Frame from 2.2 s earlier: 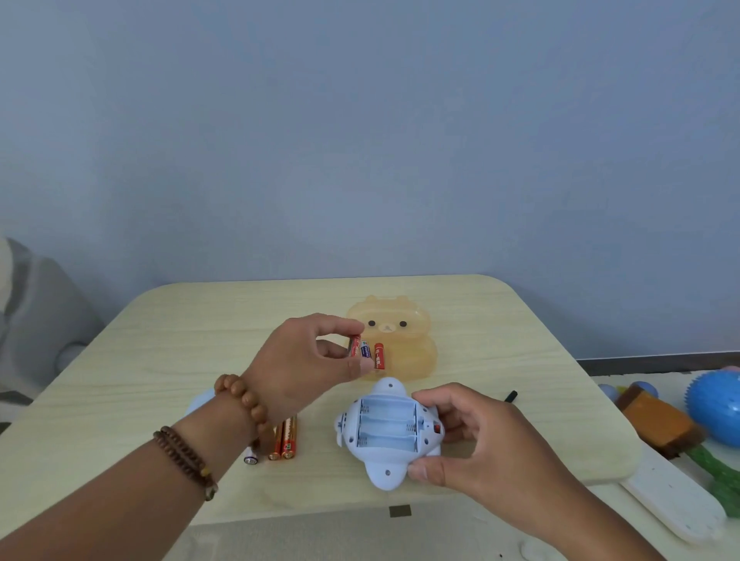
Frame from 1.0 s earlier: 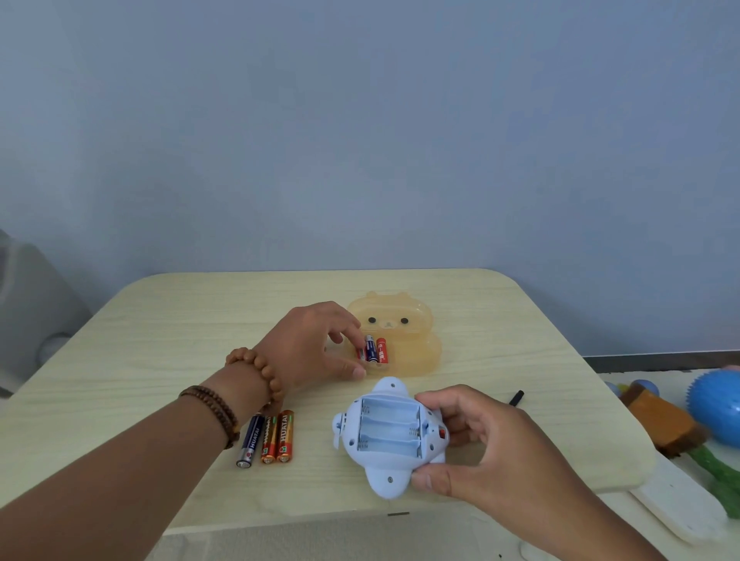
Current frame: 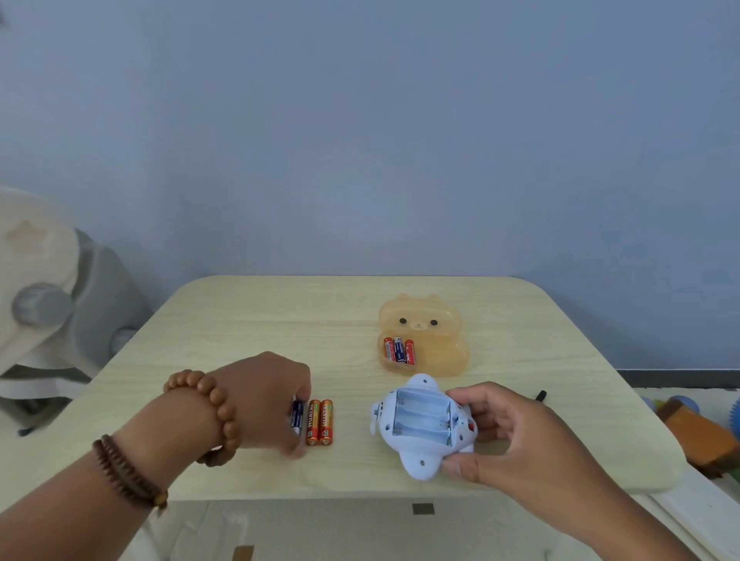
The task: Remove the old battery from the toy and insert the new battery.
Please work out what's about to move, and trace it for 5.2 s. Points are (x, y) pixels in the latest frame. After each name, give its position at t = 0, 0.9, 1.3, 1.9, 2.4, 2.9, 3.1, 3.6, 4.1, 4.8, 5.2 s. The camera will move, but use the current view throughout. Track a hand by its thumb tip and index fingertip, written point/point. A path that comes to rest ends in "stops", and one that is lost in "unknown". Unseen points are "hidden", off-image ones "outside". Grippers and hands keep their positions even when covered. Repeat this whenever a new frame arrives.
dark blue battery: (297, 416) (445, 398) (434, 402) (420, 396) (417, 399) stops
orange and red battery: (313, 422) (313, 422) (313, 422) (313, 422) (313, 422) (313, 422) (313, 422) (313, 422) (313, 422) (316, 379) (413, 393)
left hand: (307, 445)/(308, 400) (465, 411)/(443, 385) (452, 408)/(433, 408) (445, 409)/(438, 389) (433, 407)/(449, 392) (442, 471)/(448, 367) (438, 474)/(438, 366) (445, 469)/(434, 366) (362, 394)/(371, 344) (321, 397)/(341, 367) (408, 396)/(443, 382)
right hand: (446, 474)/(444, 414) (444, 470)/(441, 406) (440, 469)/(442, 403) (438, 465)/(438, 403) (440, 468)/(441, 402) (443, 470)/(444, 403) (449, 473)/(443, 404) (432, 399)/(438, 399) (435, 400)/(443, 404) (434, 399)/(442, 404) (437, 390)/(441, 406)

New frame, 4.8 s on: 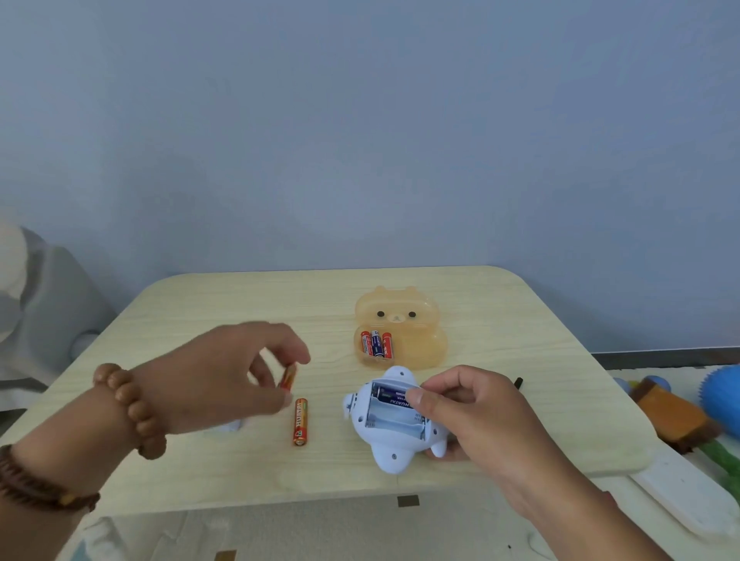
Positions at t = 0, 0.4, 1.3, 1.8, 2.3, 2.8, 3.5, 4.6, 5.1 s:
orange and red battery: (287, 378) (386, 388) (402, 413) (399, 418) (401, 418) (394, 414) (397, 417) (404, 421) (388, 420)
orange and red battery: (301, 422) hidden hidden hidden hidden (309, 409) (389, 385) (405, 380) (417, 412)
left hand: (292, 397)/(312, 364) (382, 391)/(416, 375) (398, 413)/(405, 390) (383, 402)/(382, 379) (387, 405)/(378, 388) (332, 426)/(315, 397) (382, 395)/(374, 378) (413, 469)/(405, 357) (415, 452)/(407, 378)
right hand: (410, 392)/(418, 397) (412, 383)/(418, 400) (408, 388)/(415, 400) (405, 402)/(417, 403) (405, 397)/(418, 400) (407, 396)/(417, 401) (410, 389)/(416, 401) (418, 390)/(410, 374) (427, 416)/(426, 403)

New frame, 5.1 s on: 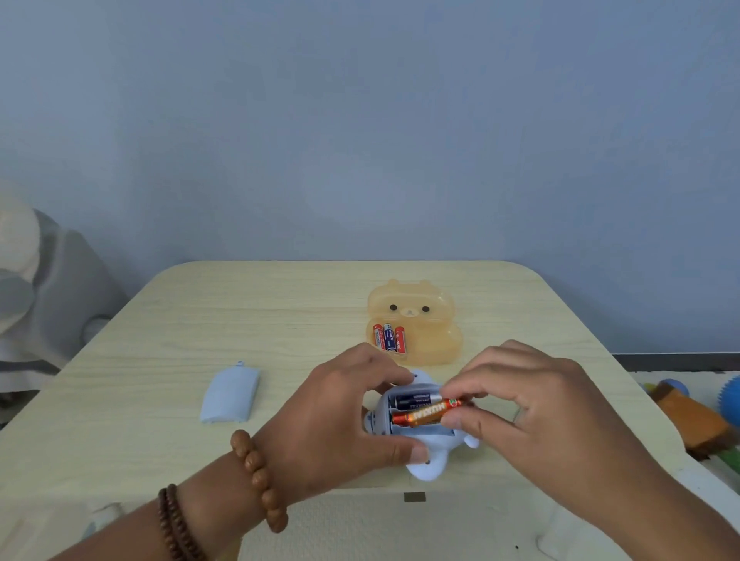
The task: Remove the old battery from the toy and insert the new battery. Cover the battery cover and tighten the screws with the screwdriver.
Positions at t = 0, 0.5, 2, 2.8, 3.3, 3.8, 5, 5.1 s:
light blue battery cover: (230, 393) (230, 393) (230, 393) (230, 393) (248, 382) (375, 357) (413, 407) (412, 408)
orange and red battery: (434, 411) (416, 427) (413, 429) (404, 426) (406, 426) (407, 429) hidden hidden
left hand: (430, 452)/(422, 375) (426, 457)/(421, 372) (425, 449)/(416, 378) (390, 402)/(383, 341) (272, 392)/(233, 368) (378, 398)/(393, 324) (420, 448)/(430, 372) (417, 450)/(427, 375)
right hand: (444, 416)/(443, 402) (434, 435)/(448, 449) (431, 421)/(424, 371) (424, 426)/(412, 388) (421, 427)/(414, 385) (422, 436)/(415, 388) (424, 460)/(408, 394) (424, 459)/(408, 392)

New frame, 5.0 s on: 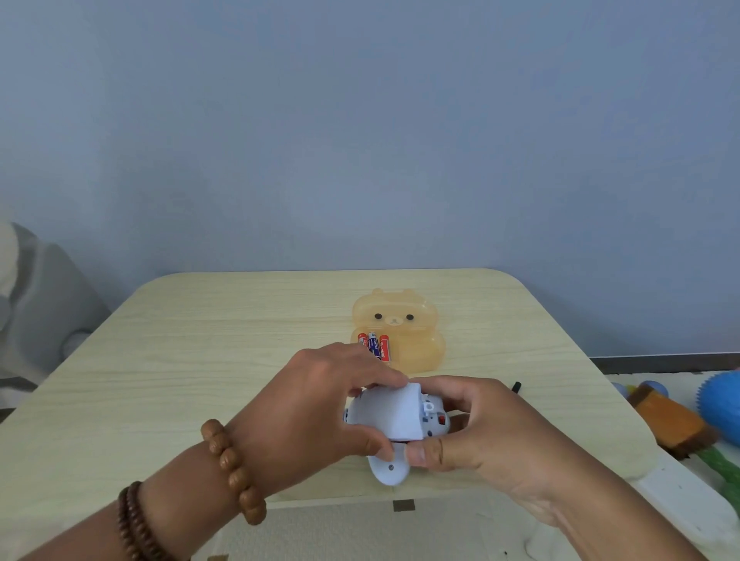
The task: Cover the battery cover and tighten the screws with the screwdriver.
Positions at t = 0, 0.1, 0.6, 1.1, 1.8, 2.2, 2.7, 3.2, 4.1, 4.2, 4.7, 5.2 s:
black-handled screwdriver: (516, 387) (516, 387) (516, 387) (516, 387) (516, 387) (516, 387) (510, 381) (505, 374) (441, 394) stops
left hand: (401, 454)/(411, 379) (399, 456)/(408, 381) (395, 449)/(396, 382) (396, 445)/(396, 382) (400, 447)/(400, 390) (402, 438)/(396, 392) (388, 444)/(391, 385) (392, 444)/(395, 386) (400, 444)/(405, 381) (402, 444)/(408, 380) (398, 445)/(402, 380) (403, 442)/(409, 385)
right hand: (406, 466)/(390, 401) (406, 465)/(390, 398) (406, 459)/(389, 392) (416, 393)/(391, 395) (416, 395)/(395, 390) (422, 400)/(400, 389) (460, 375)/(442, 356) (509, 382)/(509, 392) (443, 368)/(443, 392) (435, 363)/(422, 364) (431, 362)/(417, 345) (410, 370)/(411, 360)

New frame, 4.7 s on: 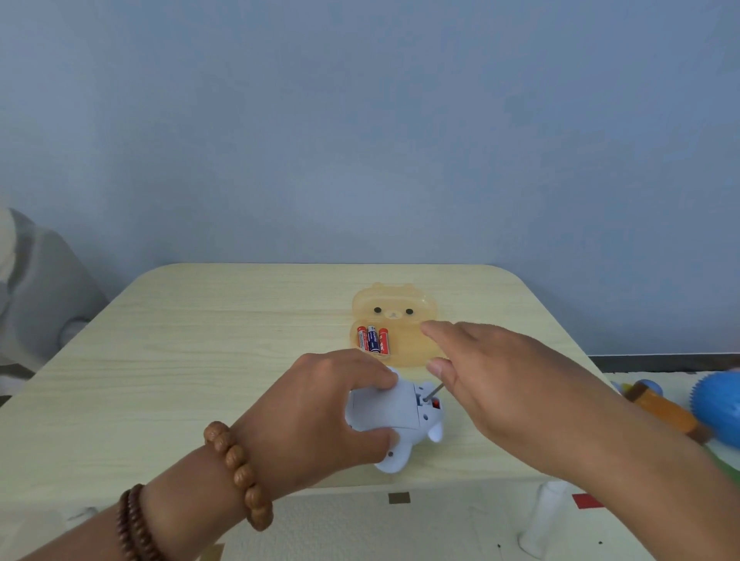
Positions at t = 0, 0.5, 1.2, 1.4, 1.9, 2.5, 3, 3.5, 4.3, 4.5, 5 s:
light blue toy: (393, 416) (397, 417) (398, 417) (399, 417) (398, 418) (398, 417) (394, 415) (398, 414) (395, 412) (392, 410) (291, 324)
light blue battery cover: (384, 407) (388, 409) (390, 408) (390, 408) (389, 409) (389, 409) (386, 407) (388, 405) (386, 404) (384, 397) (285, 315)
black-handled screwdriver: (438, 387) (438, 389) (437, 390) (444, 380) (449, 375) (439, 396) (437, 398) (502, 415) hidden hidden hidden
left hand: (397, 436)/(402, 373) (402, 433)/(408, 378) (406, 430)/(410, 372) (403, 432)/(408, 386) (404, 431)/(410, 378) (405, 430)/(409, 379) (401, 429)/(406, 368) (402, 430)/(406, 370) (403, 429)/(405, 368) (390, 465)/(401, 362) (276, 355)/(289, 290)
right hand: (431, 355)/(417, 337) (410, 361)/(412, 352) (451, 384)/(409, 355) (419, 383)/(410, 356) (417, 365)/(419, 352) (437, 371)/(414, 365) (442, 404)/(471, 430) (488, 385)/(494, 405) (431, 466)/(410, 367) (419, 448)/(408, 387) (311, 353)/(313, 302)

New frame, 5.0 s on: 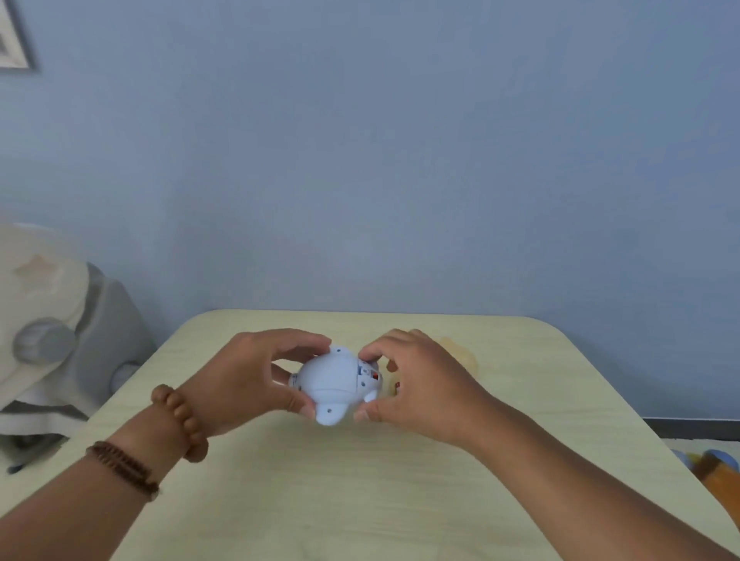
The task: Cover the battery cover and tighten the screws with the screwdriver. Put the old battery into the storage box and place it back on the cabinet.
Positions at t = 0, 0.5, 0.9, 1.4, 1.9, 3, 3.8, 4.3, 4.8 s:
black-handled screwdriver: hidden hidden (557, 511) (557, 511) (557, 511) hidden (552, 489) (501, 307) outside
yellow bear storage box: (459, 356) (459, 356) (459, 356) (443, 388) (441, 445) (442, 468) (450, 471) (372, 302) outside
red battery: (403, 397) (403, 397) (403, 397) (403, 397) (392, 441) (402, 464) (401, 471) (329, 317) outside
left hand: (317, 413)/(332, 346) (307, 407)/(321, 352) (314, 406)/(322, 341) (395, 439)/(394, 332) (433, 479)/(420, 383) (432, 505)/(429, 424) (438, 512)/(427, 441) (362, 347)/(351, 289) outside
right hand: (352, 413)/(354, 359) (341, 415)/(345, 357) (455, 340)/(453, 331) (482, 355)/(468, 340) (492, 437)/(469, 407) (445, 505)/(442, 411) (537, 519)/(559, 523) (489, 310)/(489, 309) outside

